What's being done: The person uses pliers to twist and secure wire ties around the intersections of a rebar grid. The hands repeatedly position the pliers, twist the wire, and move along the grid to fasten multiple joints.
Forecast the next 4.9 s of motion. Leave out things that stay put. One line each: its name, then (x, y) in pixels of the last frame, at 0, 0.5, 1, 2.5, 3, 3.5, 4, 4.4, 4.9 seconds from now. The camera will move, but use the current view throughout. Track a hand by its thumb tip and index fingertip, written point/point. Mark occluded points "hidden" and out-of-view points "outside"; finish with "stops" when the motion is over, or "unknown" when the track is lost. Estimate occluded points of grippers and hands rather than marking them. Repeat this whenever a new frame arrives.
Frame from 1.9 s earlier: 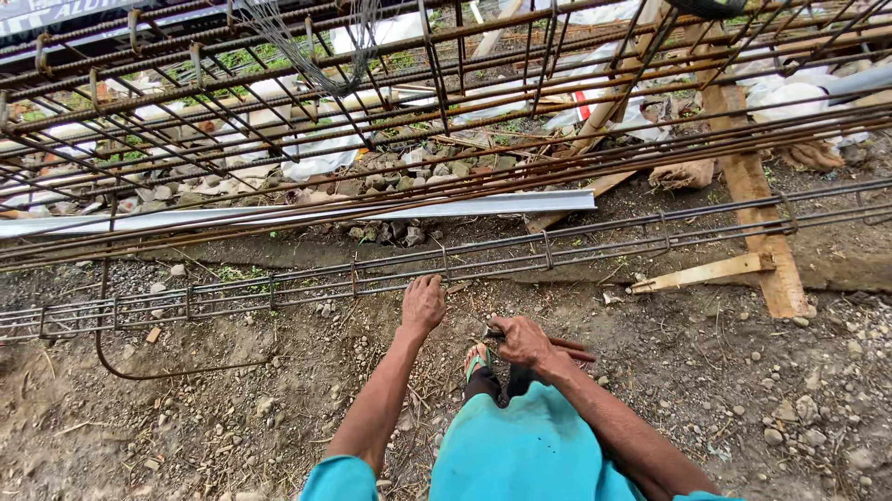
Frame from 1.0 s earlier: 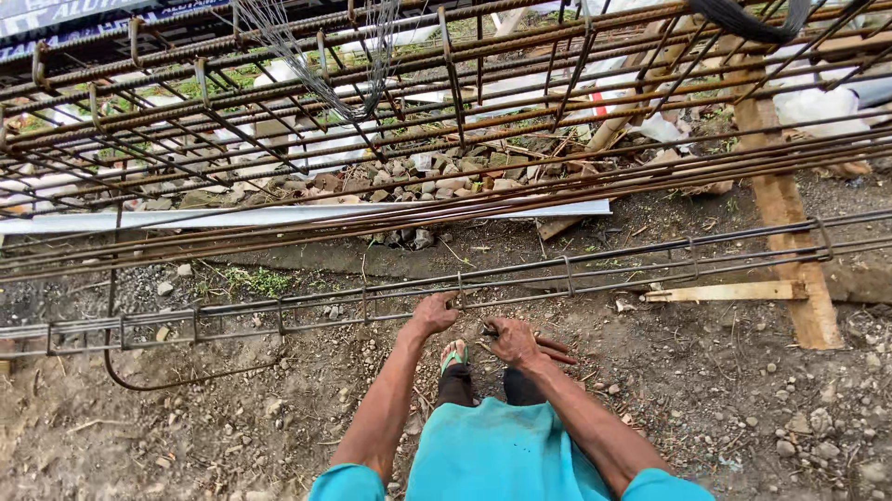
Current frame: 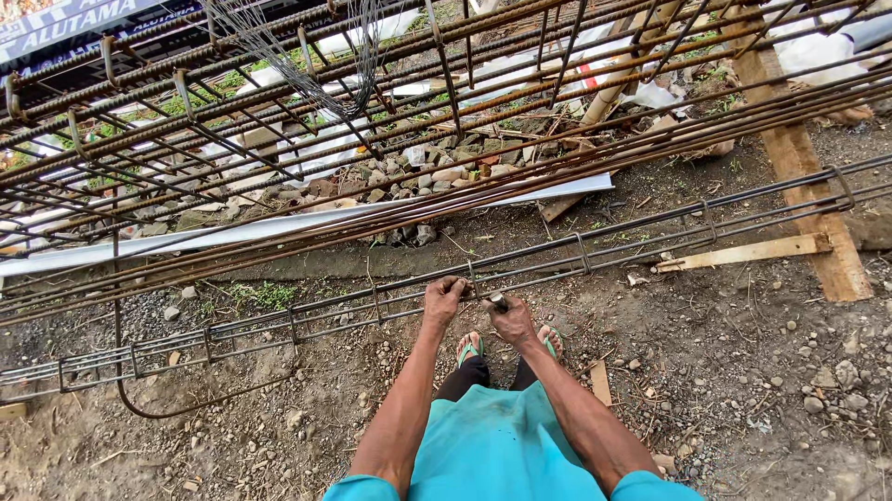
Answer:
red-handled pliers: (506, 319) (496, 335) (492, 321) (498, 317) (498, 317) (487, 323) (492, 355) (454, 350) (476, 336)
left hand: (462, 283)/(467, 282) (463, 286)/(467, 290) (480, 297)/(480, 295) (479, 289)/(476, 290) (482, 294)/(475, 301) (480, 296)/(475, 307) stops
right hand: (488, 305)/(485, 305) (472, 295)/(477, 305) (472, 300)/(473, 304) (480, 303)/(480, 302) (481, 301)/(481, 304) (469, 306)/(482, 308) (475, 321)/(477, 319) (461, 312)/(459, 317) (464, 318)/(464, 319)

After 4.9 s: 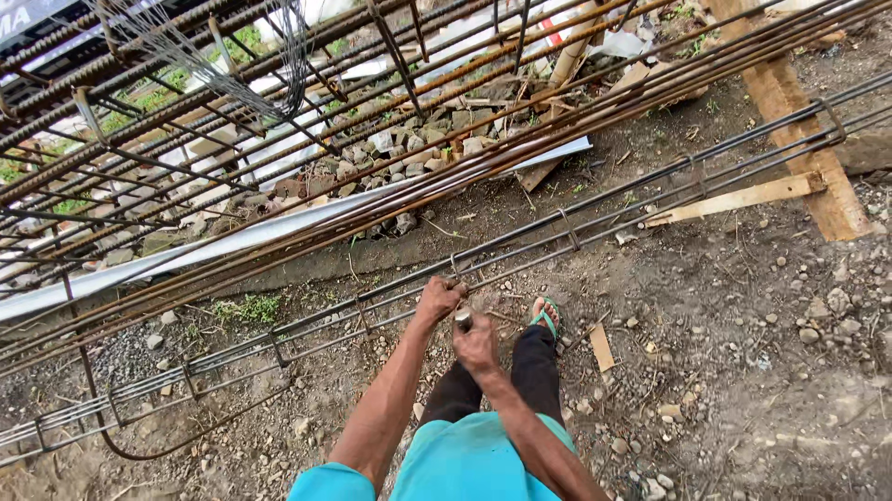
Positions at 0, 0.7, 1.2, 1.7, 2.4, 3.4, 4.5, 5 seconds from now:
red-handled pliers: (468, 334) (501, 355) (474, 346) (479, 354) (483, 353) (486, 348) (653, 284) (648, 297)
thin piece of tie wire: (464, 292) (459, 293) (454, 294) hidden hidden hidden (606, 275) hidden
left hand: (462, 288)/(460, 304) (463, 321)/(453, 307) (451, 315)/(455, 321) (480, 322)/(452, 315) (495, 301)/(495, 314) (495, 307)/(493, 317) (601, 274)/(612, 270) (574, 261)/(573, 252)
right hand: (454, 318)/(453, 319) (482, 329)/(484, 340) (461, 352)/(457, 331) (470, 338)/(472, 329) (475, 378)/(475, 380) (477, 379)/(490, 384) (637, 282)/(630, 291) (624, 297)/(620, 296)

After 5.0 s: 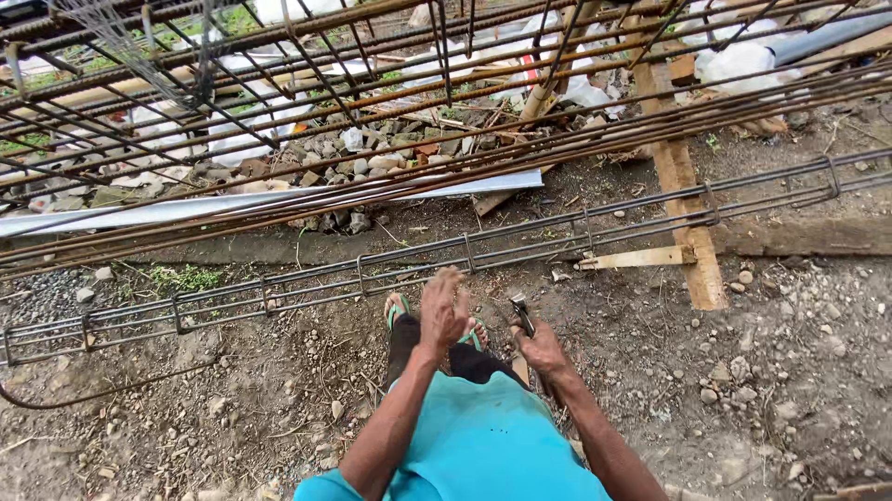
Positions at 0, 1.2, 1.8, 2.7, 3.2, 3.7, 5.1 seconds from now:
red-handled pliers: (532, 334) (495, 290) (494, 292) (488, 298) (486, 294) stops
left hand: (463, 289)/(466, 281) (466, 262)/(463, 247) (463, 260)/(461, 263) (460, 267)/(465, 271) (458, 267)/(460, 276) (457, 281)/(456, 283) (459, 285)/(461, 280)
right hand: (512, 330)/(510, 328) (489, 282)/(486, 273) (479, 275)/(481, 276) (480, 275)/(481, 278) (466, 273)/(473, 279) (467, 275)/(472, 281) (468, 291)/(465, 286)

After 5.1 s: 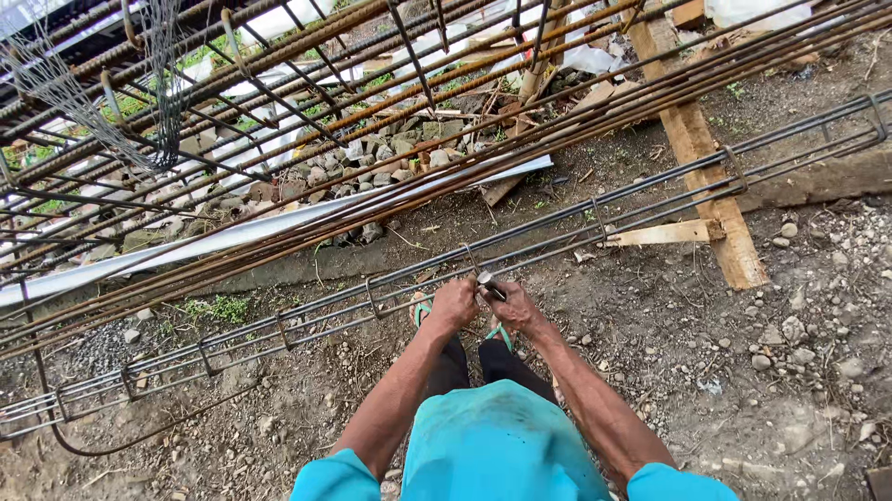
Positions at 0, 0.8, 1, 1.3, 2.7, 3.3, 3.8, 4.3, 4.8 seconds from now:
red-handled pliers: (500, 296) (503, 298) (501, 297) (502, 297) (507, 297) (507, 305) (500, 294) (521, 309) (507, 316)
left hand: (470, 292)/(472, 286) (467, 287)/(462, 290) (468, 289)/(466, 290) (474, 290)/(472, 287) (469, 275)/(453, 269) (475, 313)/(476, 294) (462, 281)/(466, 274) (482, 282)/(473, 290) (479, 284)/(476, 288)
right hand: (478, 300)/(474, 295) (495, 313)/(487, 310) (483, 286)/(487, 291) (483, 286)/(490, 296) (483, 285)/(486, 294) (480, 285)/(480, 295) (485, 289)/(488, 296) (498, 293)/(499, 298) (492, 285)/(497, 291)

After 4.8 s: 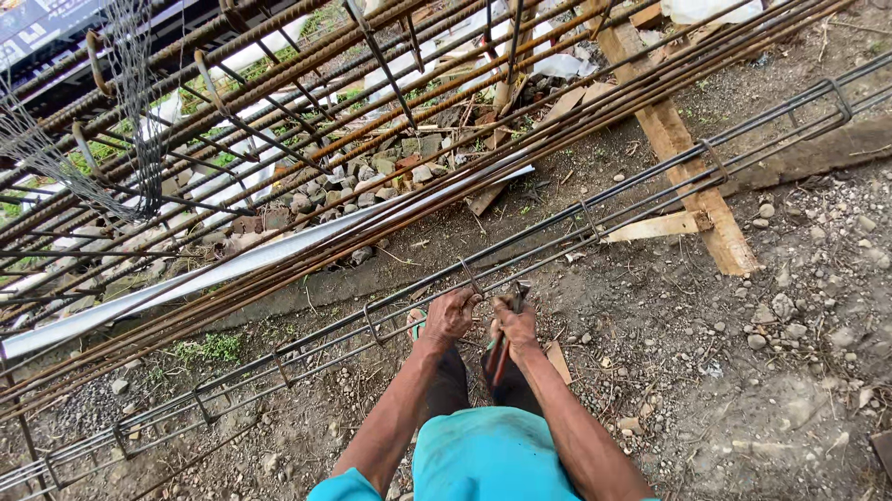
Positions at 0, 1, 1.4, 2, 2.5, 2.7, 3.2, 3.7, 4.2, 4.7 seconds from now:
red-handled pliers: (507, 328) (509, 349) (519, 353) (514, 353) (514, 349) (515, 361) (521, 360) (531, 355) (541, 332) (621, 338)
thin piece of tie wire: (479, 294) (477, 303) hidden hidden hidden hidden hidden hidden hidden (545, 333)
left hand: (476, 299)/(474, 304) (480, 329)/(477, 312) (498, 316)/(487, 317) (510, 310)/(516, 317) (517, 305)/(515, 323) (515, 309)/(519, 322) (520, 308)/(520, 328) (507, 311)/(534, 319) (528, 302)/(532, 294) (524, 300)/(524, 285)
right hand: (490, 299)/(495, 304) (502, 343)/(496, 322) (497, 343)/(494, 337) (516, 390)/(510, 389) (525, 385)/(516, 387) (512, 387)/(509, 380) (518, 388)/(519, 384) (534, 385)/(534, 390) (533, 359)/(531, 341) (607, 316)/(599, 319)

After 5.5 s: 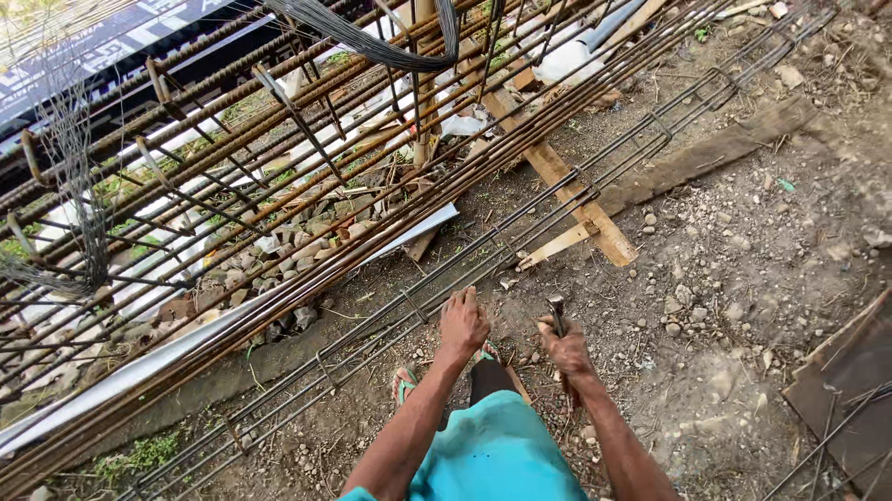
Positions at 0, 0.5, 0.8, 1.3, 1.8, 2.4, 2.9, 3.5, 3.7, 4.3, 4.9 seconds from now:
red-handled pliers: (564, 341) (578, 284) (568, 274) (548, 272) (535, 269) (532, 271) (525, 273) (530, 262) (530, 257) (540, 283) (534, 279)
left hand: (479, 310)/(475, 292) (502, 276)/(501, 269) (521, 268)/(508, 268) (513, 264)/(502, 258) (498, 245)/(497, 247) (513, 257)/(512, 258) (514, 254)/(505, 263) (507, 257)/(507, 267) (491, 261)/(497, 272) (506, 258)/(501, 271) (506, 261)/(499, 272)
right hand: (538, 328)/(536, 320) (569, 289)/(562, 283) (563, 277)/(557, 273) (541, 273)/(533, 270) (512, 259)/(519, 269) (507, 264)/(510, 268) (504, 267)/(506, 268) (510, 260)/(513, 263) (509, 263)/(516, 260) (521, 271)/(533, 267) (523, 277)/(521, 283)

